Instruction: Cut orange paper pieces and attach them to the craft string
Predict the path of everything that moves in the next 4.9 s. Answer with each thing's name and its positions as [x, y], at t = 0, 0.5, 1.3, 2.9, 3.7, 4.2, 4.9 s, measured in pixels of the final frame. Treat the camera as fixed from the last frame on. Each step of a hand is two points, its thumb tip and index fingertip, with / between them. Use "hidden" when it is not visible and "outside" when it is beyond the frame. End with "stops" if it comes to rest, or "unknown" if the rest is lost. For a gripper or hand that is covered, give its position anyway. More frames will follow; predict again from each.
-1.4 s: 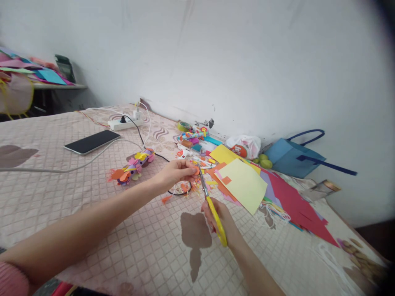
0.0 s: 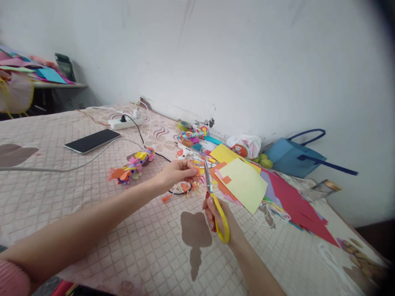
yellow and red scissors: [213, 201] [222, 195] [225, 195] hidden hidden [211, 202] [210, 203]
small orange paper cutout: [197, 173] [202, 201] [205, 197] [196, 170] stops
left hand: [201, 172]/[195, 174] [206, 203]/[205, 196] [210, 197]/[201, 200] [199, 170]/[193, 172] [198, 169]/[194, 171] [198, 170]/[195, 171] [196, 166]/[194, 169]
right hand: [207, 197]/[203, 209] [205, 199]/[209, 201] [208, 197]/[213, 199] unknown

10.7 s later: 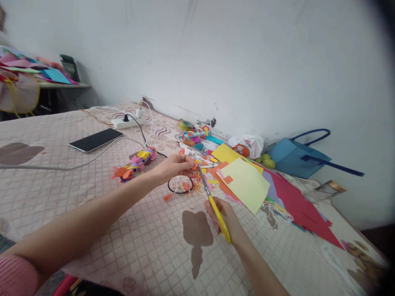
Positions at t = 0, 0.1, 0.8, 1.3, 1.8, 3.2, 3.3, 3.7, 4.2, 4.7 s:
yellow and red scissors: [212, 201] [212, 202] [212, 202] [216, 198] [215, 195] [217, 190] stops
small orange paper cutout: [195, 167] [195, 167] [195, 167] [195, 171] [198, 176] [209, 199] [209, 201] [208, 197] [207, 200] [207, 210]
left hand: [197, 165]/[193, 166] [197, 165]/[193, 166] [197, 165]/[192, 167] [198, 169]/[193, 171] [200, 175]/[196, 175] [213, 208]/[208, 200] [213, 203]/[208, 198] [210, 196]/[206, 191] [210, 196]/[204, 195] [205, 207]/[205, 210]
right hand: [203, 203]/[208, 212] [203, 203]/[208, 212] [203, 203]/[208, 213] [210, 197]/[216, 204] [217, 198]/[221, 191] [209, 196]/[210, 205] [210, 195]/[210, 203] [211, 195]/[210, 199] [206, 198]/[207, 199] [218, 189]/[216, 194]

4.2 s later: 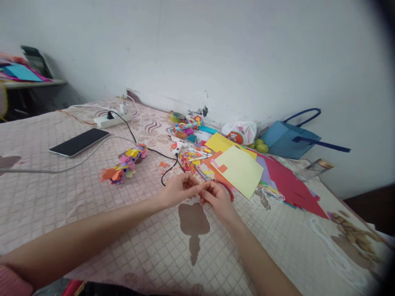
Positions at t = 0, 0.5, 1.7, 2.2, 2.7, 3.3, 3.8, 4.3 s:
small orange paper cutout: [201, 192] [201, 202] [200, 193] [159, 188] [153, 185] [157, 186] [162, 189] [152, 206]
white string with orange tassel: [171, 177] [171, 177] [171, 177] [171, 177] [171, 177] [170, 178] [170, 172] [154, 179]
left hand: [203, 188]/[198, 188] [199, 199]/[200, 202] [199, 193]/[200, 194] [159, 186]/[160, 190] [154, 182]/[153, 186] [159, 183]/[158, 186] [165, 188]/[164, 192] [155, 199]/[155, 204]
right hand: [200, 190]/[201, 192] [211, 181]/[210, 185] [204, 187]/[203, 193] [177, 161]/[177, 164] [179, 154]/[179, 157] [173, 168]/[176, 170] [172, 164]/[175, 167] [158, 163]/[161, 166]

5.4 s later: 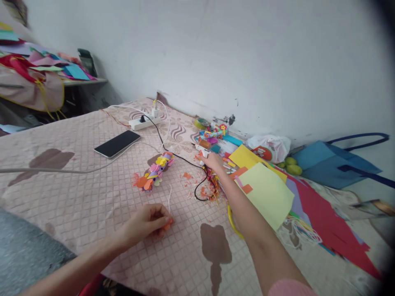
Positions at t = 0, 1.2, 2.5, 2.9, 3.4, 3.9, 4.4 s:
small orange paper cutout: [169, 223] [163, 220] [168, 214] [172, 213] [170, 218] [170, 229] [170, 229]
white hot glue gun: [206, 153] [219, 189] [215, 214] [216, 215] [219, 216] [218, 224] [217, 224]
left hand: [174, 219]/[168, 224] [162, 219]/[162, 219] [170, 214]/[167, 212] [172, 214]/[169, 214] [167, 216]/[170, 217] [164, 226]/[167, 230] [164, 227]/[167, 229]
right hand: [201, 157]/[206, 160] [217, 201]/[222, 211] [210, 229]/[214, 240] [212, 230]/[216, 244] [216, 232]/[220, 248] [215, 240]/[213, 250] [214, 240]/[218, 253]

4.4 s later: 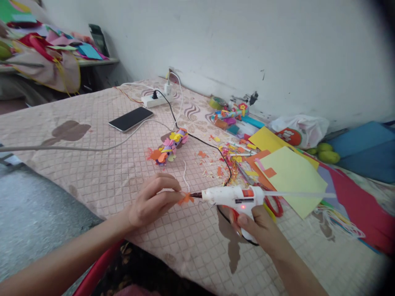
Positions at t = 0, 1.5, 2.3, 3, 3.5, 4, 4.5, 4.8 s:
small orange paper cutout: [186, 198] [181, 192] [178, 189] [175, 190] [176, 187] [174, 172] [167, 184] [167, 186]
small orange paper cutout: [202, 155] [202, 155] [203, 150] [199, 183] [192, 179] [196, 177] [190, 166] [189, 167]
white hot glue gun: [239, 199] [222, 134] stops
left hand: [179, 196]/[184, 198] [171, 187]/[175, 193] [169, 186]/[172, 189] [177, 191]/[174, 196] [176, 191]/[176, 195] [175, 175]/[177, 180] [168, 185]/[167, 192] [167, 186]/[165, 192]
right hand: [237, 214]/[238, 230] [225, 134]/[226, 135] [205, 151]/[203, 152] [201, 184]/[203, 184] [197, 182]/[195, 182] [200, 182]/[202, 180] [191, 171]/[196, 168] [191, 171]/[196, 168]

